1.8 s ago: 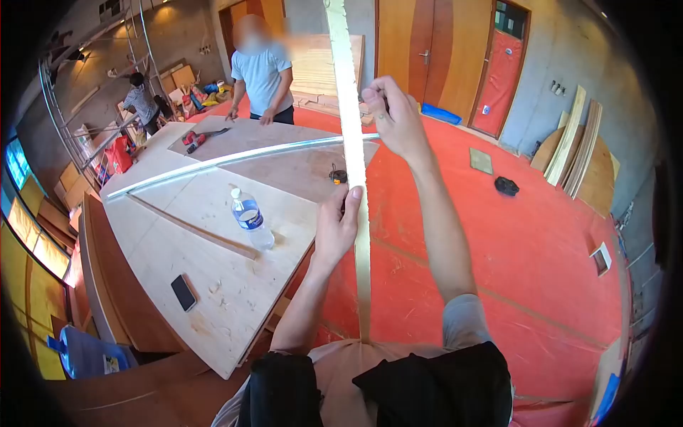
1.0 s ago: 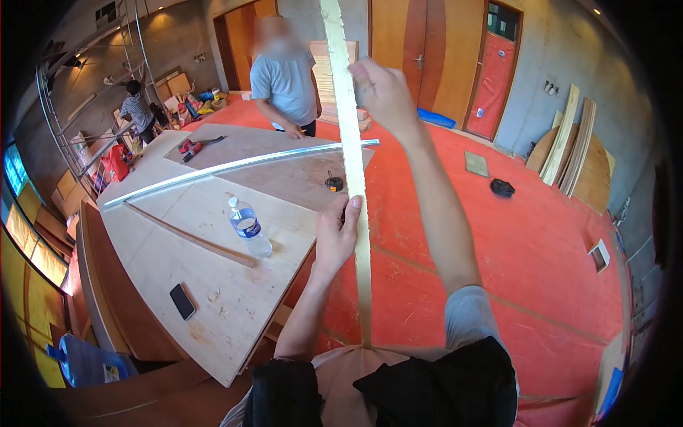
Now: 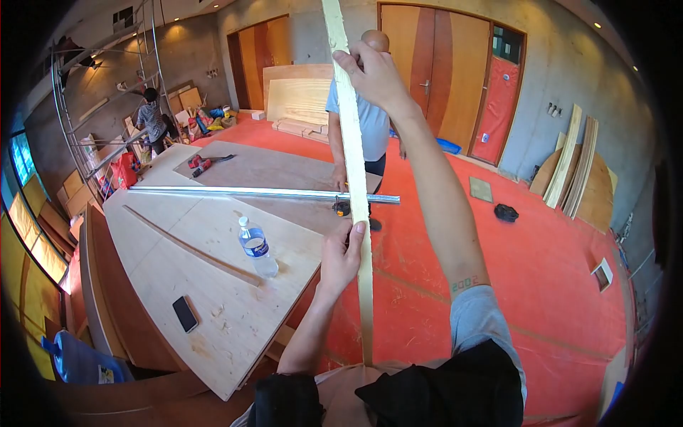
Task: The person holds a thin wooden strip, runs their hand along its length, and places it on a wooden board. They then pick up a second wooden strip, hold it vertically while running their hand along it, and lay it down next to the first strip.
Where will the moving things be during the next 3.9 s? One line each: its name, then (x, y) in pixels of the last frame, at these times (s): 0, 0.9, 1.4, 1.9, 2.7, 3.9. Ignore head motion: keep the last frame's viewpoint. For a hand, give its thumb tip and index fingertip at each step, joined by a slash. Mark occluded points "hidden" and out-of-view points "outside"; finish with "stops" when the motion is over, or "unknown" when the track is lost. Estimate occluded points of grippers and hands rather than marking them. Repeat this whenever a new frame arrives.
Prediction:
thin pale wooden strip: (356, 181) (351, 180) (354, 180) (350, 187) (402, 150) (377, 215)
left hand: (361, 222)/(364, 229) (356, 226)/(357, 235) (359, 226)/(359, 237) (352, 228)/(360, 235) (395, 101)/(386, 111) (352, 206)/(349, 209)
right hand: (347, 50)/(351, 57) (352, 24)/(355, 28) (334, 16)/(345, 25) (364, 68)/(354, 82) (401, 145)/(387, 143) (376, 249)/(366, 244)

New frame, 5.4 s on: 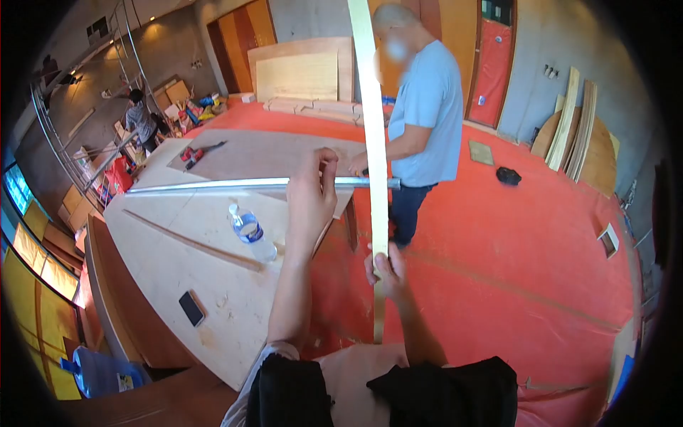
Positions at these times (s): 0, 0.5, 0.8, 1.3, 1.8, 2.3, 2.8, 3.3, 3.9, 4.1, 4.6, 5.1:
thin pale wooden strip: (378, 176) (326, 131) (317, 152) (333, 172) (307, 193) (310, 182) (314, 183) (299, 197) (306, 198) (308, 196) (309, 189) (323, 180)
left hand: (333, 162)/(331, 157) (327, 123)/(333, 114) (321, 199)/(328, 206) (342, 267)/(347, 270) (334, 266)/(340, 272) (334, 266)/(335, 270) (336, 267)/(339, 273) (331, 270)/(335, 271) (333, 272)/(338, 280) (334, 273)/(339, 280) (335, 272)/(338, 280) (340, 276)/(342, 283)
right hand: (380, 254)/(370, 246) (351, 278)/(346, 283) (358, 277)/(358, 272) (310, 222)/(331, 214) (307, 206)/(322, 201) (311, 201)/(326, 184) (315, 171)/(318, 172) (302, 201)/(311, 198) (308, 185)/(320, 185) (299, 173)/(315, 170) (303, 154)/(311, 158) (318, 149)/(329, 160)

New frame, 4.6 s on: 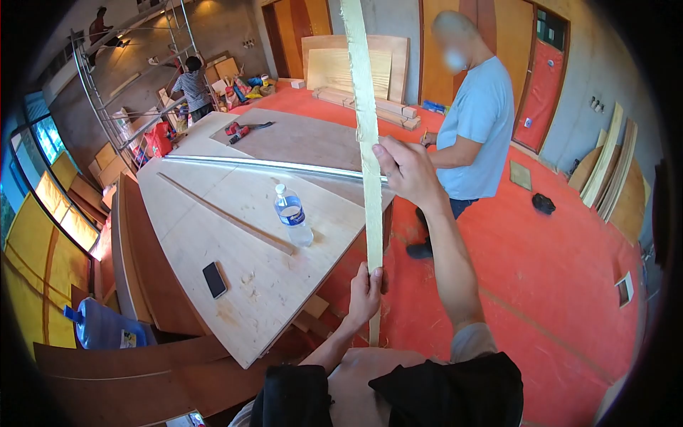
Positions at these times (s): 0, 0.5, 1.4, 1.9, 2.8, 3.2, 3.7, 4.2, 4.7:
thin pale wooden strip: (371, 181) (387, 175) (313, 183) (346, 180) (387, 190) (392, 198) (422, 215) (460, 202) (548, 238)
left hand: (378, 267)/(379, 275) (383, 271)/(383, 279) (335, 264)/(341, 270) (356, 272)/(356, 281) (348, 247)/(351, 248) (392, 216)/(388, 219) (373, 227)/(368, 216) (218, 273)/(211, 278) (215, 261)/(205, 269)
right hand: (377, 146)/(382, 152) (392, 145)/(399, 157) (454, 115)/(458, 124) (343, 126)/(353, 129) (386, 216)/(376, 224) (397, 230)/(388, 231) (420, 236)/(409, 241) (437, 247)/(427, 248) (490, 287)/(480, 285)

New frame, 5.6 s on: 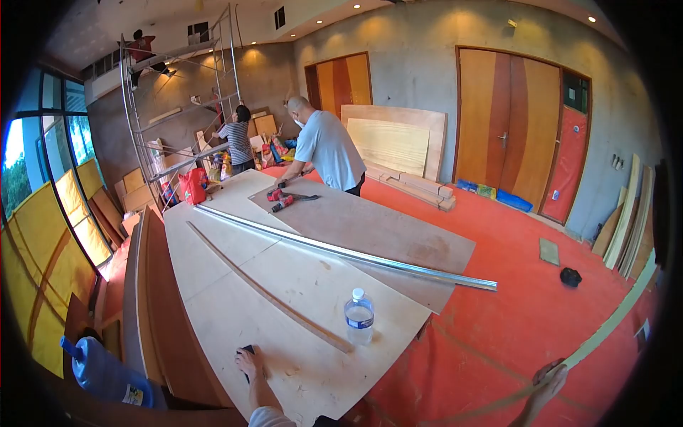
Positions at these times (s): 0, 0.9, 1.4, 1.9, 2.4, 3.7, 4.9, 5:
thin pale wooden strip: (603, 333) (597, 329) (523, 327) (538, 321) (542, 322) (556, 324) (559, 313) (562, 310)
left hand: (256, 347)/(240, 352) (252, 348)/(231, 347) (503, 341)/(501, 328) (541, 311)/(534, 314) (547, 309)/(537, 316) (564, 302)/(552, 304) (572, 256)/(560, 264) (573, 235)/(561, 241)
right hand: (566, 367)/(557, 362) (549, 379)/(543, 374) (528, 343)/(503, 339) (543, 346)/(517, 355) (542, 349)/(516, 360) (546, 360)/(521, 370) (546, 365)/(523, 374) (546, 366)/(524, 375)

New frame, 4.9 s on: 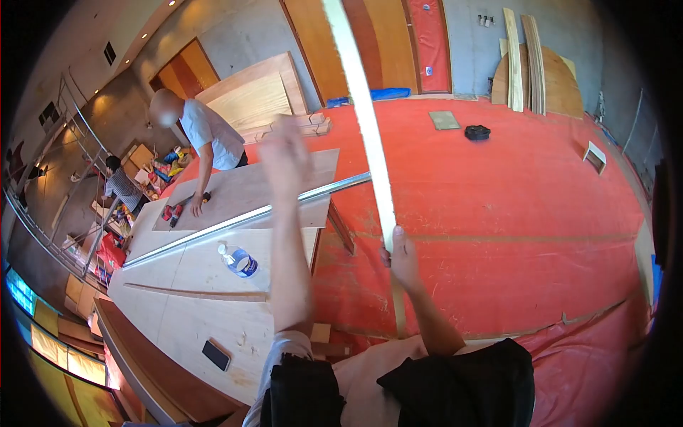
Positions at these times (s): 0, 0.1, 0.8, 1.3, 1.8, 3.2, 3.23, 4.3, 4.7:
thin pale wooden strip: (378, 171) (385, 167) (367, 168) (383, 164) (378, 166) (382, 156) (382, 156) (392, 160) (377, 158)
left hand: (297, 121)/(295, 134) (270, 106)/(270, 118) (354, 125)/(345, 137) (287, 112)/(288, 118) (349, 114)/(345, 124) (369, 111)/(356, 116) (368, 110)/(354, 117) (383, 102)/(372, 113) (357, 98)/(353, 112)
right hand: (398, 227)/(381, 245) (404, 227)/(387, 246) (394, 232)/(378, 249) (406, 235)/(390, 251) (405, 238)/(389, 255) (409, 241)/(392, 257) (409, 241)/(392, 257) (414, 243)/(399, 259) (406, 241)/(395, 260)

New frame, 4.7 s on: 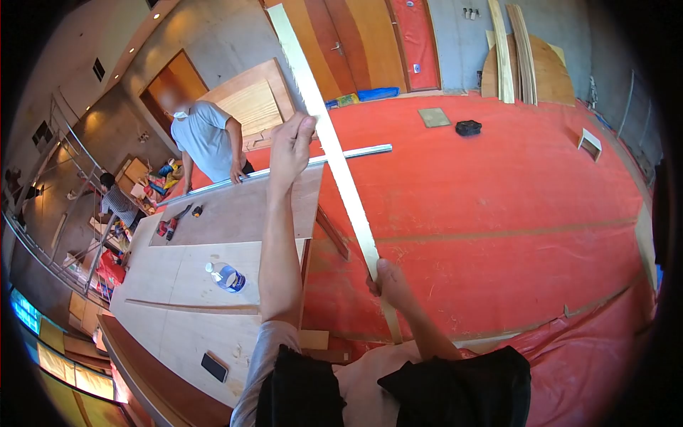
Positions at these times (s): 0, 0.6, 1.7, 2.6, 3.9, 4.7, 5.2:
thin pale wooden strip: (341, 176) (356, 174) (357, 181) (348, 160) (378, 153) (378, 150) (363, 156)
left hand: (313, 117)/(313, 130) (207, 81)/(212, 85) (295, 116)/(300, 131) (322, 115)/(325, 127) (266, 88)/(272, 98) (281, 70)/(285, 80) (327, 67)/(326, 76)
right hand: (381, 258)/(371, 277) (386, 249)/(378, 263) (340, 153)/(344, 151) (338, 157)/(338, 158) (365, 156)/(364, 155) (368, 154)/(368, 155) (354, 158)/(355, 160)

